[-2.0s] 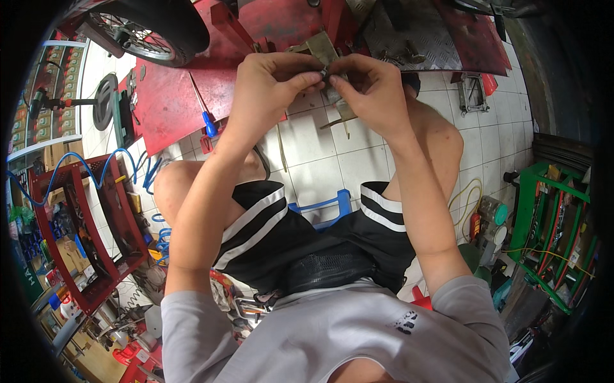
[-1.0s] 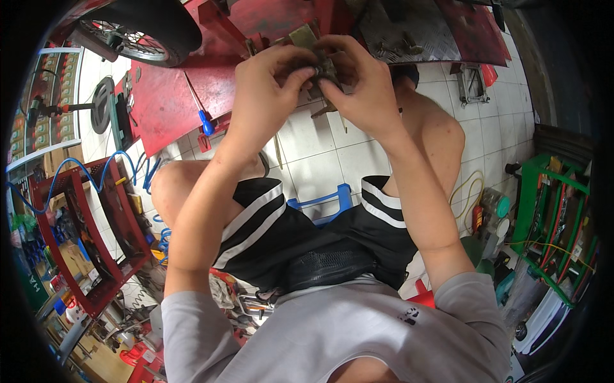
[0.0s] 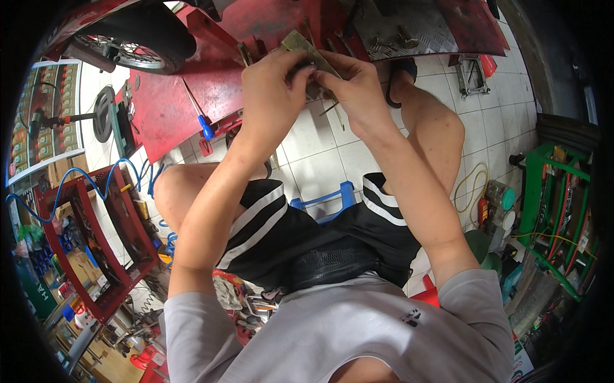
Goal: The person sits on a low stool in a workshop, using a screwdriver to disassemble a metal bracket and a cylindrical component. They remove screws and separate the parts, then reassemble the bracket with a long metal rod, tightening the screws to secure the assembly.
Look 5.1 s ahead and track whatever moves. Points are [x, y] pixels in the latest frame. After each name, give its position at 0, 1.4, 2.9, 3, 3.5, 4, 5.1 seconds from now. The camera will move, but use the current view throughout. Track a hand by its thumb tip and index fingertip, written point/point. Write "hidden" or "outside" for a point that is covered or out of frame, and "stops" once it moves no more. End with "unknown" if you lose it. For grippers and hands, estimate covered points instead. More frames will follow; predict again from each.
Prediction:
small silver bolt: [313, 69] [312, 60] hidden [315, 63] [318, 59] [316, 55] [318, 54]
right hand: [316, 78]/[309, 59] [320, 69]/[323, 56] [322, 64]/[323, 60] [323, 66]/[323, 61] [324, 62]/[328, 50] stops

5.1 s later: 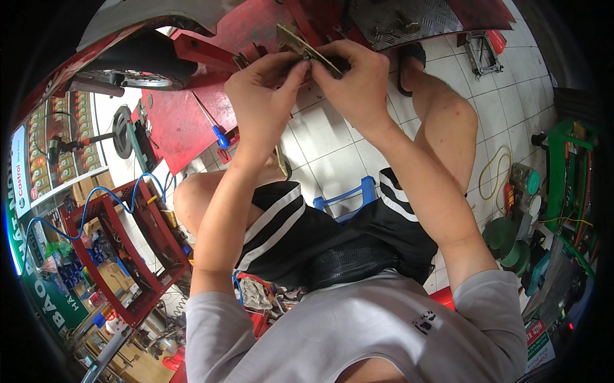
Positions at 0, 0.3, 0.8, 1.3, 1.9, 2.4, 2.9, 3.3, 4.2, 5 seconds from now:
right hand: [315, 62]/[318, 50] [315, 62]/[317, 52] [318, 60]/[320, 49] [315, 61]/[316, 48] [314, 61]/[315, 49] [316, 62]/[314, 59] [314, 60]/[309, 59] [311, 60]/[309, 59] [317, 61]/[322, 56] [318, 63]/[321, 58]

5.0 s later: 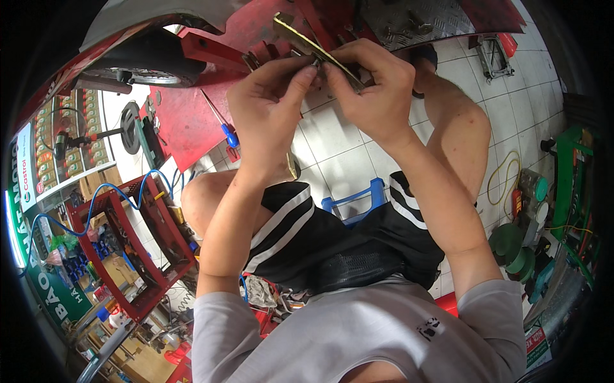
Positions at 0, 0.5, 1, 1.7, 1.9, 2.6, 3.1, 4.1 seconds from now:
right hand: [331, 65]/[334, 60] [327, 66]/[328, 59] [322, 67]/[321, 63] [323, 66]/[322, 63] [323, 66]/[324, 62] [325, 64]/[326, 58] [323, 68]/[324, 64] [323, 70]/[321, 66]

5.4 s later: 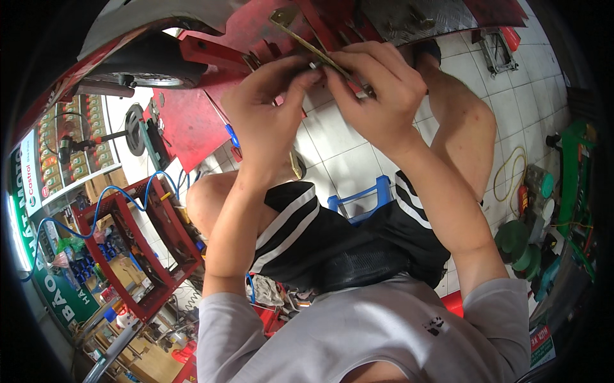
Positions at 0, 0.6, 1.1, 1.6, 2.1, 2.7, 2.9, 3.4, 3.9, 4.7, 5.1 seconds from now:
brass-colored metal bracket: [319, 54] [301, 114] [303, 110] [307, 100] [324, 74] [329, 74] [330, 70] stops
small silver bolt: [314, 65] hidden hidden hidden hidden hidden [322, 74] stops
left hand: [313, 77]/[306, 67] [313, 138]/[301, 140] [322, 136]/[306, 134] [324, 132]/[307, 115] [318, 97]/[318, 85] [315, 85]/[319, 74] [317, 83]/[321, 67] [317, 81]/[318, 66] [317, 82]/[313, 66] [317, 83]/[317, 71] [319, 83]/[318, 72]
right hand: [334, 69]/[335, 54] [352, 125]/[342, 112] [357, 131]/[345, 104] [348, 118]/[346, 95] [333, 83]/[334, 71] [332, 77]/[331, 70] [335, 76]/[333, 67] [332, 73]/[328, 70] [333, 70]/[329, 68] [337, 69]/[335, 72] [336, 69]/[335, 72]

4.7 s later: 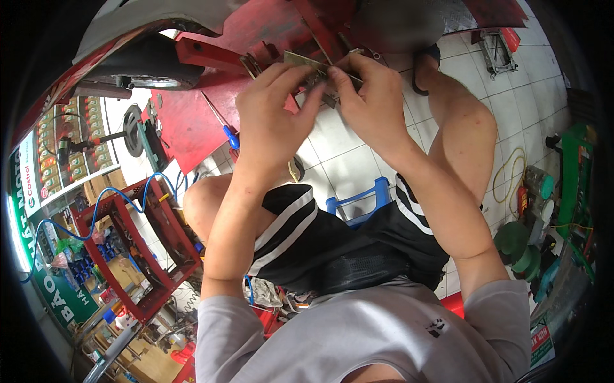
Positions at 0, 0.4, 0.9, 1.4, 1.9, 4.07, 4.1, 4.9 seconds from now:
left hand: [314, 84]/[315, 72] [317, 85]/[315, 73] [315, 83]/[316, 68] [311, 86]/[313, 73] [311, 90]/[312, 74] [306, 86]/[304, 80] [305, 88]/[304, 83] [310, 79]/[305, 72]
right hand: [335, 70]/[333, 73] [334, 70]/[333, 74] [334, 70]/[332, 70] [334, 71]/[332, 71] [333, 75]/[331, 77] [323, 92]/[328, 83] [322, 93]/[328, 84] [329, 79]/[336, 76]

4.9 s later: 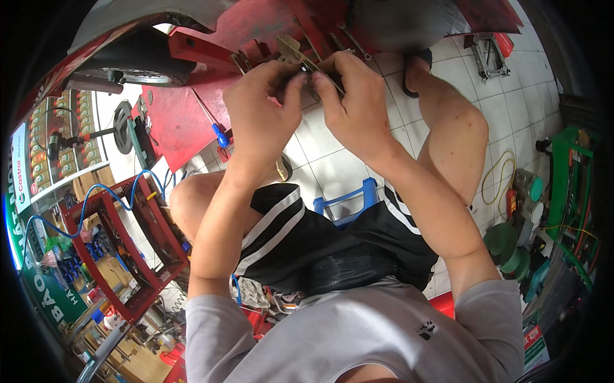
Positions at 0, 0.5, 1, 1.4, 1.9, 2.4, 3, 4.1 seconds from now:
brass-colored metal bracket: [312, 65] [305, 69] [309, 64] [327, 47] [319, 45] [310, 81] [323, 57] [296, 80]
small silver bolt: [305, 68] [301, 74] [307, 68] [331, 41] [324, 45] hidden hidden [301, 80]
left hand: [299, 76]/[296, 70] [298, 84]/[293, 80] [302, 80]/[295, 70] [314, 69]/[310, 68] [317, 78]/[312, 71] [302, 84]/[303, 81] [322, 76]/[323, 78] [270, 73]/[252, 52]
right hand: [319, 77]/[326, 74] [311, 85]/[323, 80] [323, 74]/[326, 76] [350, 47]/[339, 53] [346, 47]/[335, 51] [318, 83]/[321, 81] [341, 79]/[343, 71] [327, 72]/[318, 72]

